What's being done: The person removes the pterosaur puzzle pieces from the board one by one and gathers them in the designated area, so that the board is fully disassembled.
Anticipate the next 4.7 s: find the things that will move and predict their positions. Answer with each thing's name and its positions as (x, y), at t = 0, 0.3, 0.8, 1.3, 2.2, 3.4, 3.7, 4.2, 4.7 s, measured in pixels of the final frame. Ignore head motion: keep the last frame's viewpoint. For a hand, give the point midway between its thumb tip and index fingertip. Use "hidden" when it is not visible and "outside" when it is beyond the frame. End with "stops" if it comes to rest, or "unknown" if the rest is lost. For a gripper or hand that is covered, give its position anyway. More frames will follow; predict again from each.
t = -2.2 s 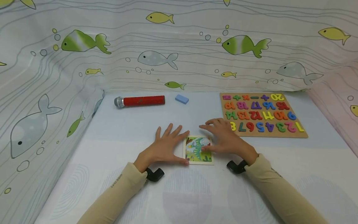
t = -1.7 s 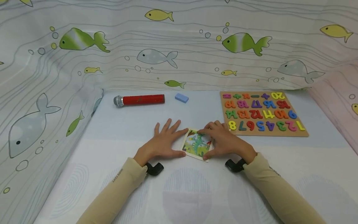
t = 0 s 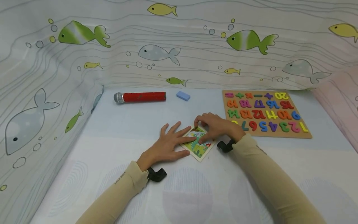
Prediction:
green and brown corner puzzle piece: (197, 130) (197, 130) (196, 130) (196, 130) (195, 130) (194, 130) (194, 130) (196, 124) (198, 112)
right hand: (195, 135) (194, 136) (194, 135) (194, 134) (193, 130) (191, 130) (191, 129) (195, 123) (196, 109)

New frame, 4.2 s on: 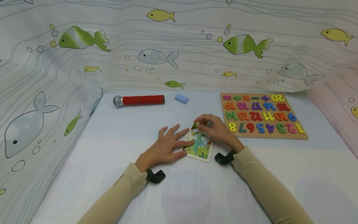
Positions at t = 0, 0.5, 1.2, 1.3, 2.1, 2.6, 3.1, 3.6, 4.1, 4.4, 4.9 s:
green and brown corner puzzle piece: (195, 126) (196, 114) (195, 107) (195, 107) (194, 105) stops
right hand: (193, 125) (195, 112) (193, 104) (193, 104) (191, 104) (190, 104) (191, 102) (196, 106) (197, 131) (198, 135) (196, 135)

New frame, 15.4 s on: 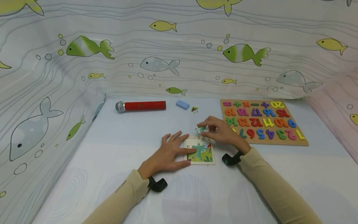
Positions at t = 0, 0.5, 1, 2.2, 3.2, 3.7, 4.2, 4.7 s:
teal and white edge puzzle piece: (200, 130) (202, 119) (206, 113) (204, 111) stops
right hand: (197, 131) (199, 120) (202, 114) (201, 112) (200, 111) (201, 109) stops

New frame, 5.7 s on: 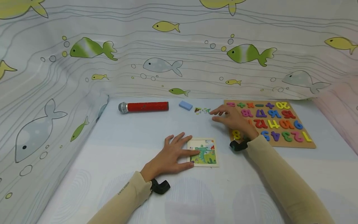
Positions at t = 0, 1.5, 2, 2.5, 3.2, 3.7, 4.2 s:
right hand: (209, 117) (205, 149) (205, 150) (204, 146) stops

